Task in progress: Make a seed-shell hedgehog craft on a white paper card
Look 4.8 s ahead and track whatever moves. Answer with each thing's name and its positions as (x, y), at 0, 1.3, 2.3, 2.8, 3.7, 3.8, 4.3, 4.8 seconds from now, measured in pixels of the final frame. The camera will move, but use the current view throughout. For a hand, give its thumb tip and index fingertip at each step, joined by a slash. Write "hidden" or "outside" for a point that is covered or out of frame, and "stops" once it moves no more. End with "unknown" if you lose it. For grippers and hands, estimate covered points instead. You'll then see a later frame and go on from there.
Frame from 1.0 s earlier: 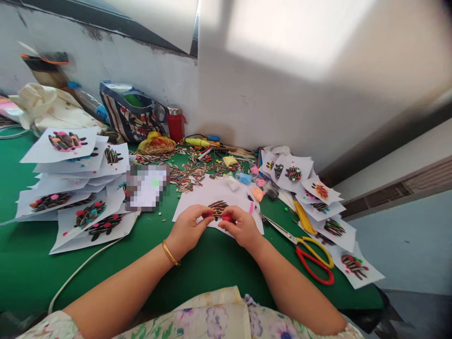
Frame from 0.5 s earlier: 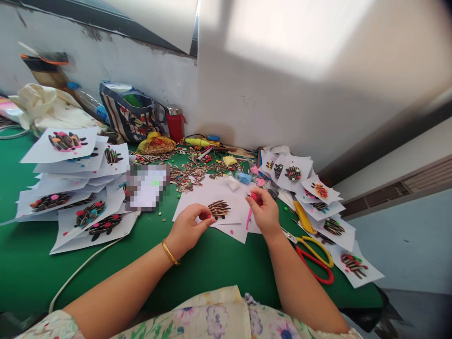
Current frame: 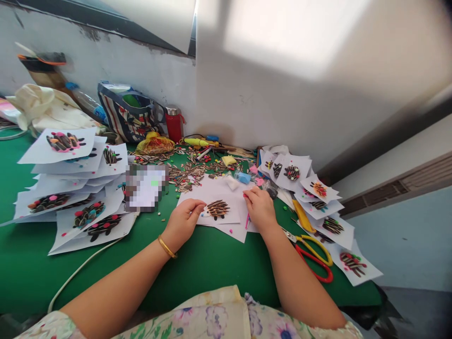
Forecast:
red clay lump: hidden (246, 197) (246, 197) (244, 195) (220, 214) (221, 215) (219, 222) (220, 229)
left hand: (203, 206)/(206, 206) (207, 210)/(208, 210) (210, 208)/(211, 209) (211, 207)/(211, 208) (217, 214)/(217, 215) (217, 215)/(216, 216) (216, 218)/(220, 214) (219, 223)/(222, 222)
right hand: (247, 198)/(243, 193) (221, 206)/(218, 207) (217, 207)/(213, 207) (246, 195)/(244, 195) (218, 219)/(217, 213) (221, 216)/(219, 214) (218, 216)/(218, 217) (216, 223)/(220, 222)

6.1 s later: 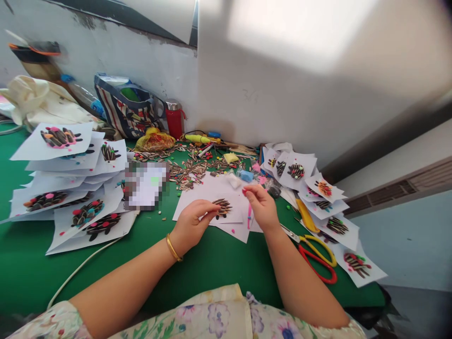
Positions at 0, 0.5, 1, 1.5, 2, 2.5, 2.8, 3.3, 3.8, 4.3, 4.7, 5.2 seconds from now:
left hand: (216, 212)/(222, 209) (218, 214)/(220, 212) (216, 211)/(219, 205) (215, 210)/(221, 209) (215, 209)/(217, 207) (219, 212)/(217, 214) (221, 215)/(220, 222) (217, 214)/(218, 214) (216, 211)/(216, 213) (215, 211)/(215, 212) (216, 212)/(216, 213) (193, 210)/(187, 197)
right hand: (247, 192)/(245, 189) (245, 190)/(244, 188) (241, 199)/(236, 193) (233, 207)/(227, 202) (229, 210)/(221, 205) (224, 215)/(218, 208) (219, 221)/(217, 218) (225, 214)/(222, 213) (221, 214)/(220, 213) (220, 213)/(219, 213) (238, 196)/(237, 191) (242, 193)/(241, 188)

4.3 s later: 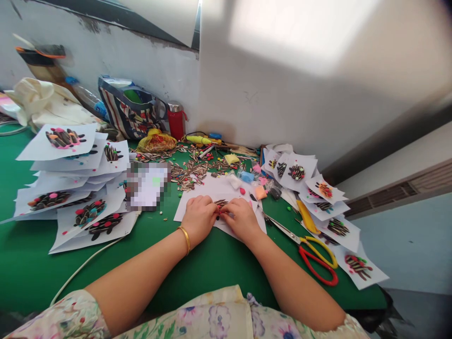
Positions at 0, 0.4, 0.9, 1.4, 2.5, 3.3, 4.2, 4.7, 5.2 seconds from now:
left hand: (216, 212)/(217, 213) (217, 213)/(217, 213) (194, 211)/(188, 197) (186, 204)/(176, 191) (185, 207)/(178, 193) (181, 206)/(176, 203) (178, 207)/(176, 206) stops
right hand: (221, 213)/(220, 214) (239, 197)/(238, 192) (243, 194)/(242, 189) (243, 195)/(242, 191) (237, 201)/(234, 197) (184, 201)/(183, 201) (182, 203)/(182, 204) stops

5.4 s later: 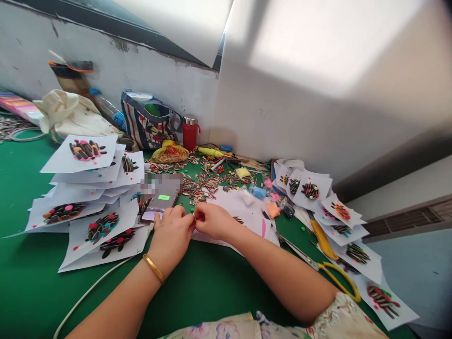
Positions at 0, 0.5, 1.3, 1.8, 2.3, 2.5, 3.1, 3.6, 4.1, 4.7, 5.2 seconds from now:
right hand: (198, 223)/(198, 221) (197, 225)/(197, 222) (199, 222)/(196, 222) (209, 215)/(202, 212) (213, 217)/(215, 217) (246, 202)/(246, 206) (259, 205)/(257, 202) (239, 221)/(234, 216) (208, 230)/(204, 227) (206, 232)/(203, 229) (248, 220)/(242, 215)

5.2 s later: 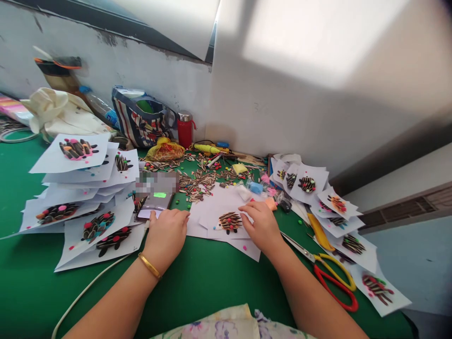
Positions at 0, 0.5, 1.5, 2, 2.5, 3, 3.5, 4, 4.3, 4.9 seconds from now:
left hand: (187, 219)/(188, 217) (189, 221)/(188, 221) (191, 221)/(186, 224) (188, 218)/(187, 220) (188, 219)/(188, 218) (191, 218)/(191, 217) (237, 225)/(233, 230) (240, 224)/(234, 239) (230, 215)/(231, 217) (232, 209)/(232, 211)
right hand: (244, 215)/(238, 210) (253, 219)/(243, 216) (250, 213)/(248, 213) (250, 213)/(247, 213) (249, 214)/(247, 214) (250, 214)/(246, 213) (247, 221)/(241, 214) (238, 231)/(234, 228) (251, 212)/(248, 209) (241, 210)/(237, 209)

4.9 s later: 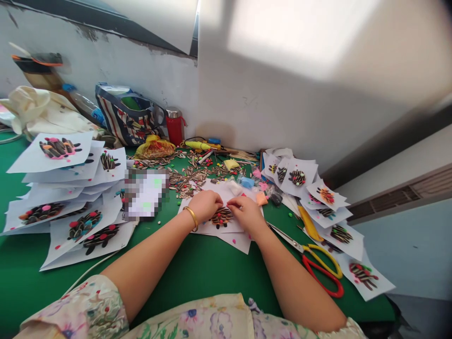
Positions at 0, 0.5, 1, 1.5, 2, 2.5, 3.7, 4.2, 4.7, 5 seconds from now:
left hand: (221, 204)/(222, 207) (223, 205)/(222, 208) (222, 205)/(222, 209) (214, 198)/(216, 201) (213, 201)/(215, 205) (228, 205)/(227, 208) (215, 194)/(214, 194) (188, 171)/(181, 167) (187, 167)/(177, 164) (217, 188)/(214, 183)
right hand: (230, 205)/(226, 205) (227, 206)/(223, 206) (227, 207)/(223, 207) (247, 198)/(242, 197) (244, 196)/(245, 196) (226, 207)/(224, 204) (262, 193)/(264, 193) (259, 192)/(261, 192) (258, 193)/(261, 193) (249, 198)/(248, 195)

